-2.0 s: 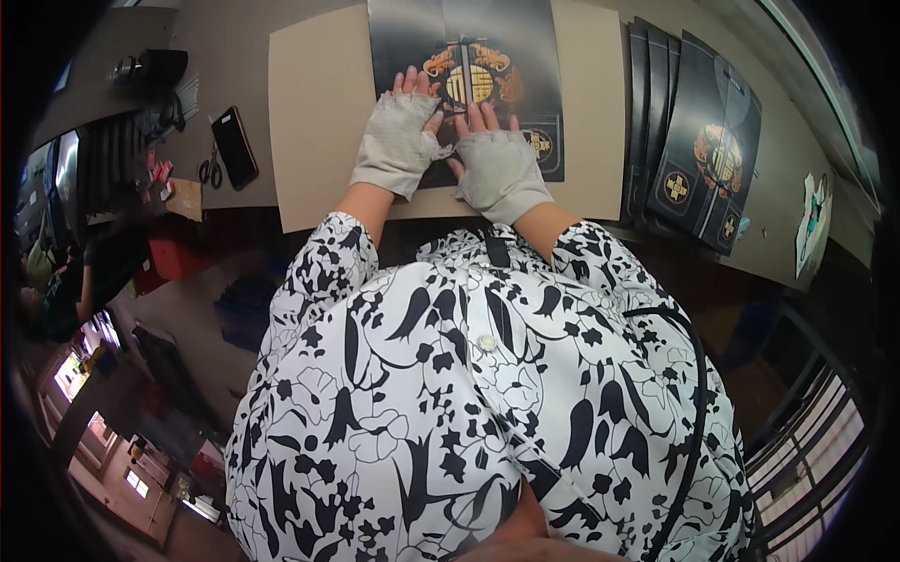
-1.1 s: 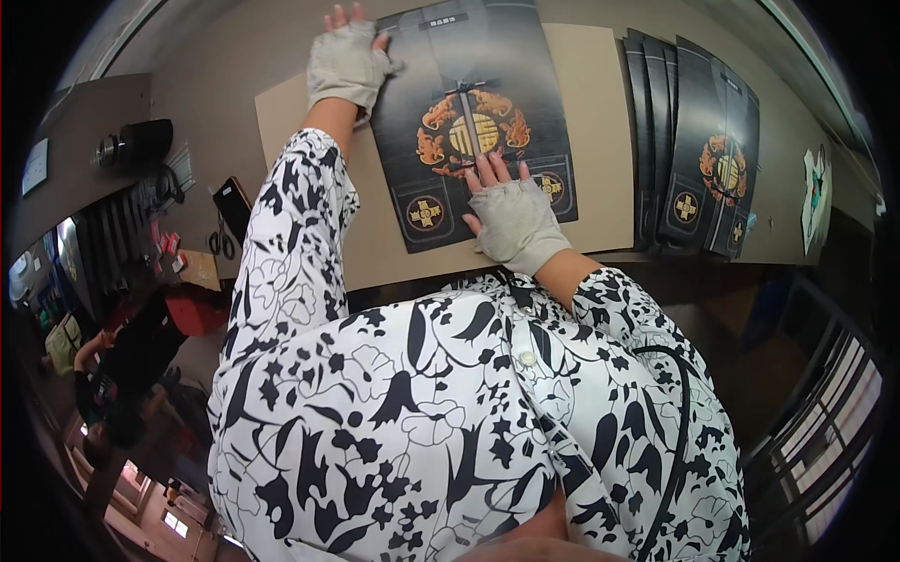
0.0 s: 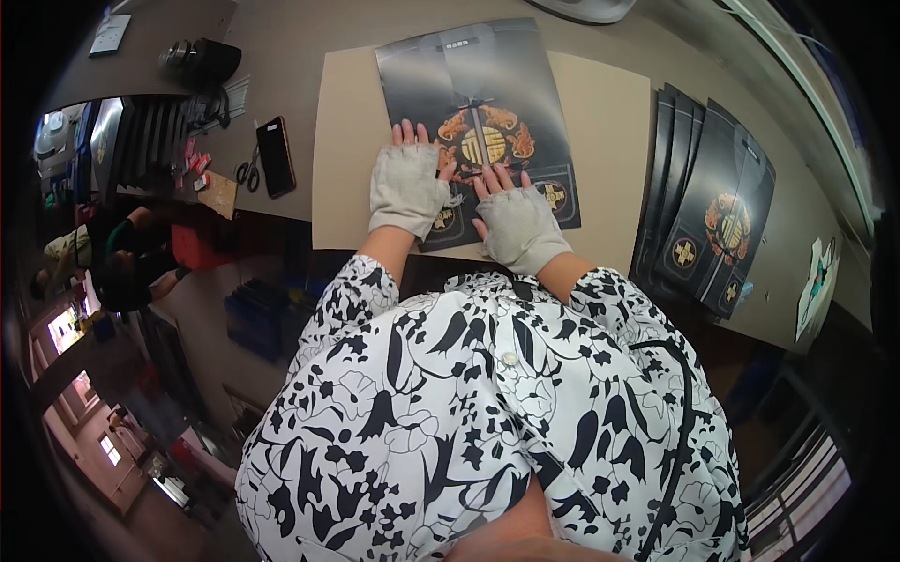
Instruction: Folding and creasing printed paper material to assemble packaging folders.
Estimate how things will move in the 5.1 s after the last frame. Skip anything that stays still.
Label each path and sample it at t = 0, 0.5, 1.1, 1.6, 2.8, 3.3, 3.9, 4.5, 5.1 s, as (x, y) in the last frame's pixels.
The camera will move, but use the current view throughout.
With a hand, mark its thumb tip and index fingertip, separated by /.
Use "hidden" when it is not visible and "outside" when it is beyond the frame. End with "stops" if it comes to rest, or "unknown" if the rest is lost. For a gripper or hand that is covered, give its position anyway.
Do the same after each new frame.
black printed paper folder with gold and orange emblem: (478, 132) (483, 134) (486, 152) (483, 169) (508, 151) (508, 152) (495, 156) (495, 156) (520, 164)
left hand: (445, 165)/(415, 126) (405, 39)/(373, 7) (457, 218)/(439, 173) (414, 202)/(391, 190) (445, 207)/(460, 203) (442, 195)/(446, 192) (427, 190)/(415, 177) (471, 239)/(461, 192) (444, 241)/(443, 194)
right hand: (480, 223)/(480, 181) (485, 233)/(484, 190) (493, 227)/(497, 192) (538, 211)/(567, 196) (543, 215)/(539, 222) (540, 224)/(536, 227) (528, 239)/(537, 221) (549, 217)/(568, 180) (599, 202)/(601, 197)

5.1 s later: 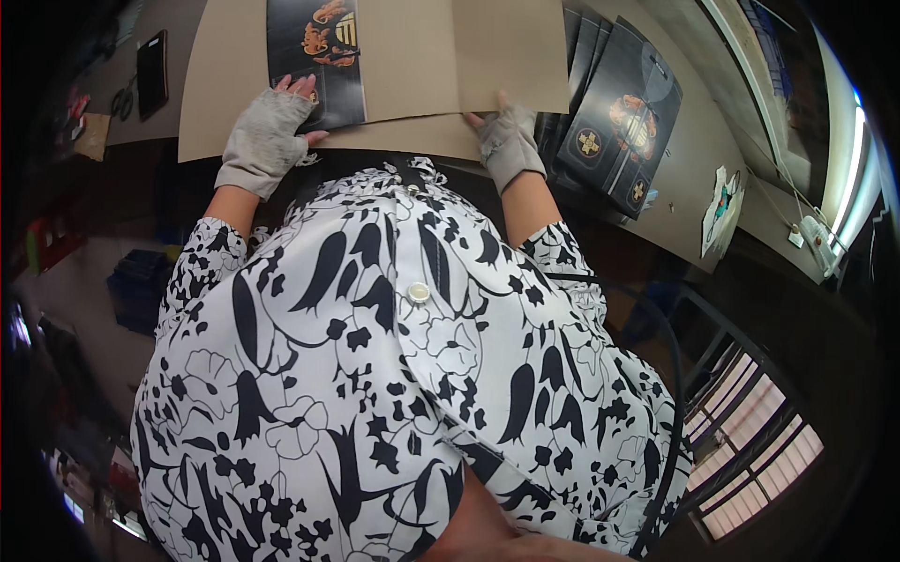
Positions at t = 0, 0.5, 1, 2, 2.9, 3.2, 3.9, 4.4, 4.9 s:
black printed paper folder with gold and orange emblem: (408, 42) (392, 48) (341, 54) (364, 42) (373, 46) (374, 45) (356, 52) (364, 58) (368, 56)
left hand: (311, 135)/(309, 81) (301, 136)/(321, 98) (202, 136)/(208, 135) (281, 128)/(274, 121) (285, 138)/(260, 111) (289, 129)/(271, 107) (270, 110)/(271, 101) (283, 112)/(267, 103) (304, 127)/(276, 92)
right hand: (499, 88)/(501, 83) (480, 95)/(487, 90) (471, 91)/(457, 109) (311, 138)/(305, 127) (344, 106)/(373, 97) (345, 106)/(371, 96) (335, 113)/(357, 104) (350, 113)/(368, 101) (356, 105)/(371, 96)

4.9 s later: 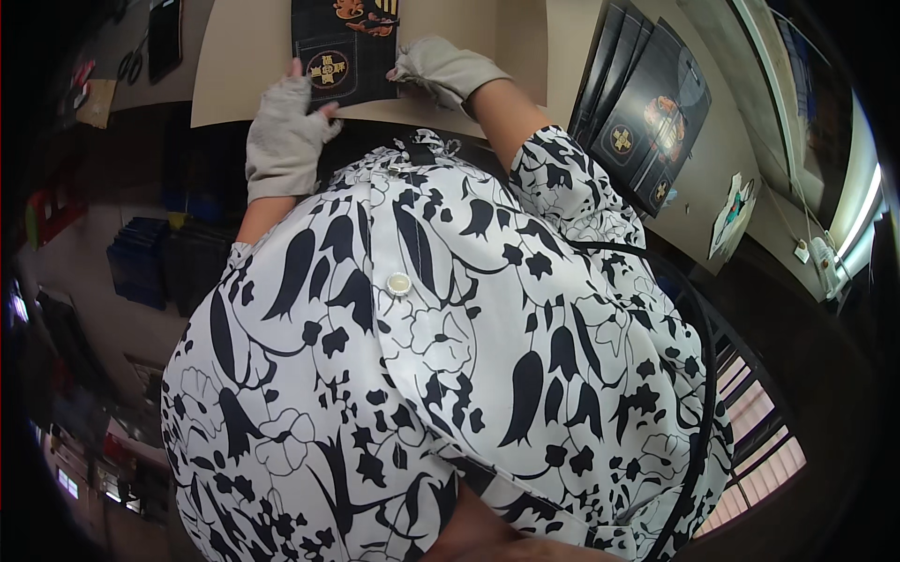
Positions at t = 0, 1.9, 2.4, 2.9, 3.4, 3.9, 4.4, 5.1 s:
black printed paper folder with gold and orange emblem: (394, 28) outside outside outside outside outside outside outside
left hand: (319, 102)/(289, 63) (338, 110)/(305, 58) (350, 84)/(306, 17) (338, 71)/(298, 10) (327, 60)/(290, 11) (224, 42)/(189, 19) (236, 31)/(207, 2) (277, 24)/outside
right hand: (379, 80)/(396, 71) (355, 78)/(368, 53) (378, 53)/(395, 49) (374, 38)/(377, 27) (333, 50)/outside (337, 48)/(342, 5) (333, 53)/(339, 11) (330, 63)/(335, 19)

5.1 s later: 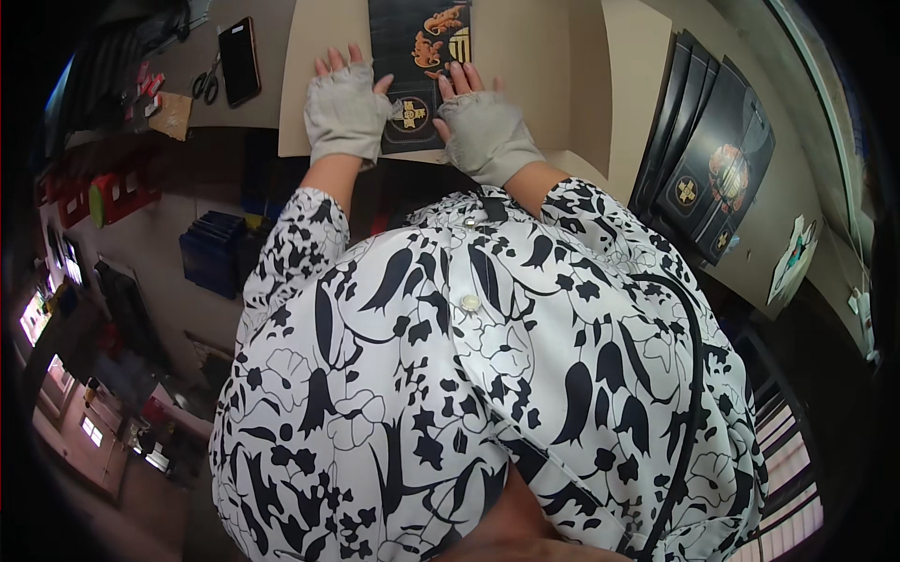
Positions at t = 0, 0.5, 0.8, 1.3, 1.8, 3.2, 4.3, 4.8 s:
black printed paper folder with gold and orange emblem: (458, 51) (461, 49) (450, 54) (451, 65) (454, 79) (444, 49) (479, 63) (480, 67)
left hand: (384, 78)/(347, 46) (394, 114)/(362, 74) (390, 106)/(367, 62) (391, 80)/(385, 39) (390, 44)/(390, 8) (409, 160)/(387, 115) (445, 85)/(426, 48) (448, 85)/(431, 48)

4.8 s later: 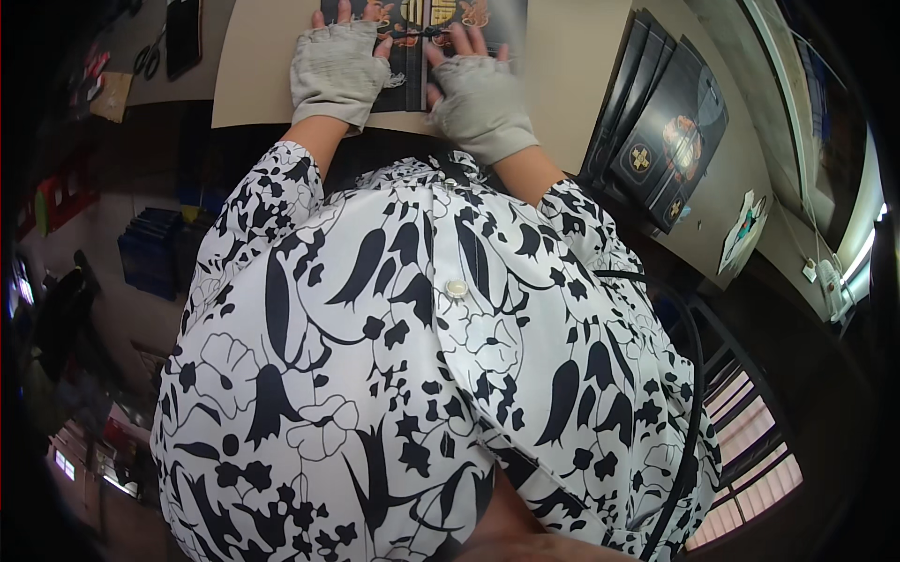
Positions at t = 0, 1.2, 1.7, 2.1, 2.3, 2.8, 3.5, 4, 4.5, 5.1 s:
black printed paper folder with gold and orange emblem: (423, 20) (443, 29) (448, 22) outside outside outside (661, 12) (662, 64) (535, 25) (620, 44)
left hand: (383, 43)/(365, 2) (373, 111)/(385, 77) (379, 114)/(392, 72) (395, 104)/(407, 59) (394, 106)/(411, 57) (392, 113)/(405, 61) (401, 125)/(414, 70) (409, 140)/(424, 85) (397, 138)/(409, 90) (391, 146)/(405, 101)
right hand: (428, 93)/(438, 44) (422, 109)/(414, 73) unknown

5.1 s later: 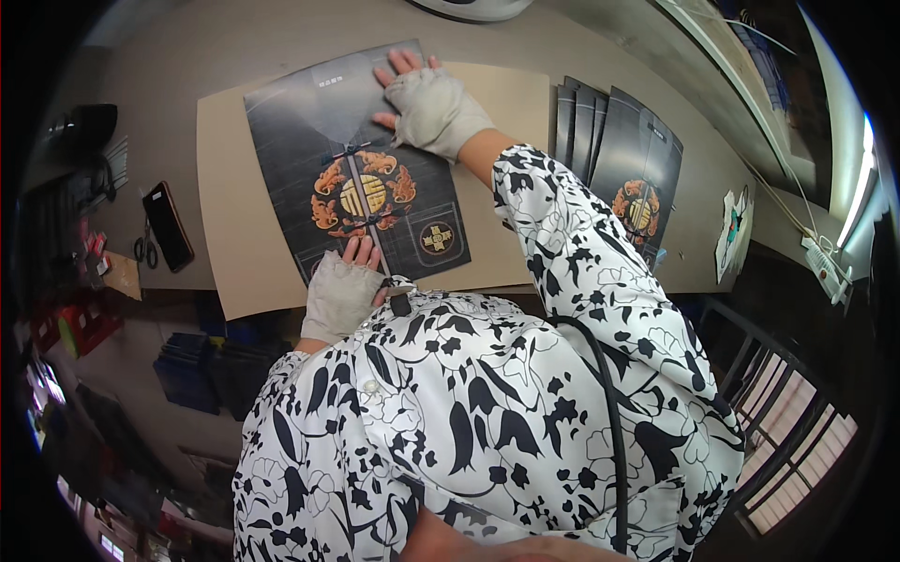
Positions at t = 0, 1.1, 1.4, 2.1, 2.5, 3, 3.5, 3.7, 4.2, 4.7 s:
black printed paper folder with gold and orange emblem: (357, 171) (347, 192) (351, 212) (378, 197) (516, 181) (568, 230) stops
large tan paper sheet with black printed underside: (236, 208) (236, 208) (236, 208) (236, 208) (236, 208) (236, 208) (236, 208) (350, 190) (352, 192) (319, 216)
left hand: (375, 289)/(374, 252) (365, 290)/(369, 263) (365, 296)/(368, 261) (336, 270)/(350, 240) (454, 233)/(483, 214) (356, 222)/(361, 202) (183, 244)/(166, 245) (197, 243)/(180, 239) (178, 238)/(178, 237) (233, 213)/(211, 181)

